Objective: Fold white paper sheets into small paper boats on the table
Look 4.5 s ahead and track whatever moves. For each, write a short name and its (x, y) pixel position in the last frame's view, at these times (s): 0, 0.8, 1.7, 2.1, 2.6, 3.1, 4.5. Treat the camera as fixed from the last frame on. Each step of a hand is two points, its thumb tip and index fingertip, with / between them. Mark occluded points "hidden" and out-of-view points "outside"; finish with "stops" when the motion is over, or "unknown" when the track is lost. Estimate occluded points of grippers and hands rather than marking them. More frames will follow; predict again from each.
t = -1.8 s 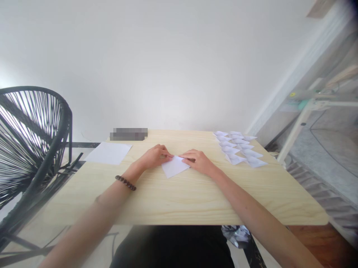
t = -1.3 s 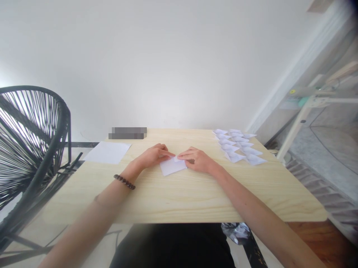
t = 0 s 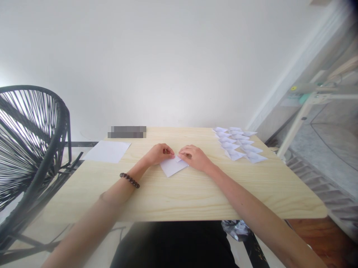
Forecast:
left hand: (174, 157)/(173, 155) (175, 154)/(174, 157) (175, 155)/(173, 158) (174, 157)/(174, 159) (173, 157)/(174, 160) (174, 156)/(173, 159) (175, 149)/(175, 154)
right hand: (181, 157)/(179, 157) (179, 156)/(179, 160) (186, 160)/(186, 163) (180, 159)/(181, 163) (181, 160)/(184, 165) (185, 159)/(186, 163) (177, 151)/(178, 153)

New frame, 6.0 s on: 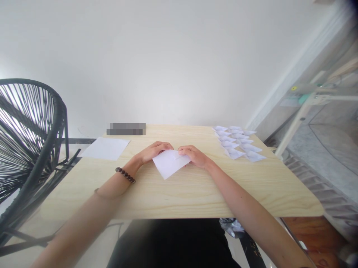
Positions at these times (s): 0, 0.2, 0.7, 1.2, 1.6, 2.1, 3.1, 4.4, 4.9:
partly folded white paper boat: (170, 163) (170, 166) (172, 167) (169, 163) (170, 163) (173, 160) (173, 155) (173, 158) (174, 153)
left hand: (171, 148)/(172, 154) (175, 152)/(174, 156) (171, 153)/(171, 158) (172, 149)/(167, 156) (172, 149)/(167, 156) (172, 149)/(171, 148) (162, 147)/(172, 146) (167, 148)/(173, 150) (164, 147)/(171, 146)
right hand: (179, 153)/(180, 158) (176, 154)/(178, 159) (179, 154)/(183, 160) (178, 152)/(181, 159) (178, 151)/(183, 159) (180, 146)/(182, 153) (182, 143)/(182, 147) (182, 145)/(181, 149) (182, 149)/(180, 144)

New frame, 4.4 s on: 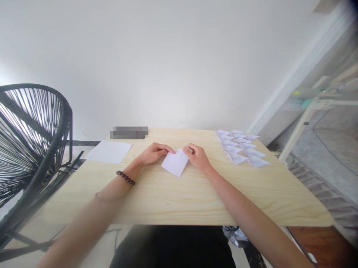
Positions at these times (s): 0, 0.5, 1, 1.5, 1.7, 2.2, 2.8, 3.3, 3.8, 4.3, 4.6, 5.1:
partly folded white paper boat: (176, 162) (176, 157) (174, 152) (174, 144) (175, 146) (178, 141) (175, 140) (175, 144) (177, 142) stops
left hand: (170, 152)/(175, 154) (167, 150)/(173, 150) (165, 150)/(171, 148) (169, 148)/(170, 147) (170, 151)/(172, 150) (169, 144)/(168, 140) (172, 149)/(173, 148) (175, 155)/(176, 152) (176, 151)/(178, 148) (179, 154)/(178, 149) (179, 153)/(178, 148) (177, 152)/(177, 152)
right hand: (184, 149)/(184, 153) (184, 153)/(183, 148) (175, 162)/(174, 154) (182, 152)/(177, 148) (181, 153)/(177, 150) (184, 149)/(179, 145) (182, 148)/(179, 149) (180, 151)/(184, 148) (182, 149)/(184, 148) (182, 149)/(184, 147) (182, 148)/(183, 147) (184, 147)/(183, 147)

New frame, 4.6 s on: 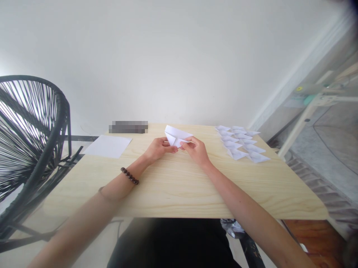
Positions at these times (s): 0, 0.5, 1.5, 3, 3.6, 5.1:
left hand: (178, 149)/(178, 144) (177, 147)/(176, 147) (180, 150)/(179, 150) stops
right hand: (182, 143)/(183, 142) (184, 142)/(183, 142) (183, 142)/(184, 143) (181, 143)/(190, 132) (181, 145)/(183, 151) (186, 140)/(183, 152)

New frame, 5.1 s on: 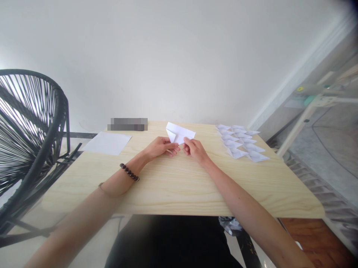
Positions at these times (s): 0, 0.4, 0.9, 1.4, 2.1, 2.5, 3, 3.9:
partly folded white paper boat: (179, 134) (179, 133) (178, 134) (175, 130) (176, 146) (174, 150) (174, 150) (175, 154)
left hand: (179, 145)/(179, 147) (177, 145)/(178, 144) (178, 145)/(178, 144) (170, 135)/(170, 137) (172, 139)/(173, 138) (173, 139)/(173, 141) (171, 140)/(172, 140) (174, 142)/(175, 144)
right hand: (186, 138)/(183, 150) (183, 141)/(183, 152) (182, 142)/(181, 153) (183, 141)/(180, 147) (186, 144)/(182, 132) (183, 143)/(176, 139) (184, 145)/(174, 140) (182, 144)/(178, 143)

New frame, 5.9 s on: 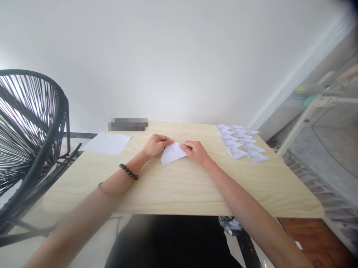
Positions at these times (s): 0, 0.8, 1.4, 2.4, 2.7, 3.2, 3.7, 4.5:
right hand: (181, 145)/(190, 153) (181, 145)/(185, 153) (181, 146)/(186, 153) (181, 147)/(182, 152) (180, 147)/(180, 153) (183, 144)/(183, 149) stops

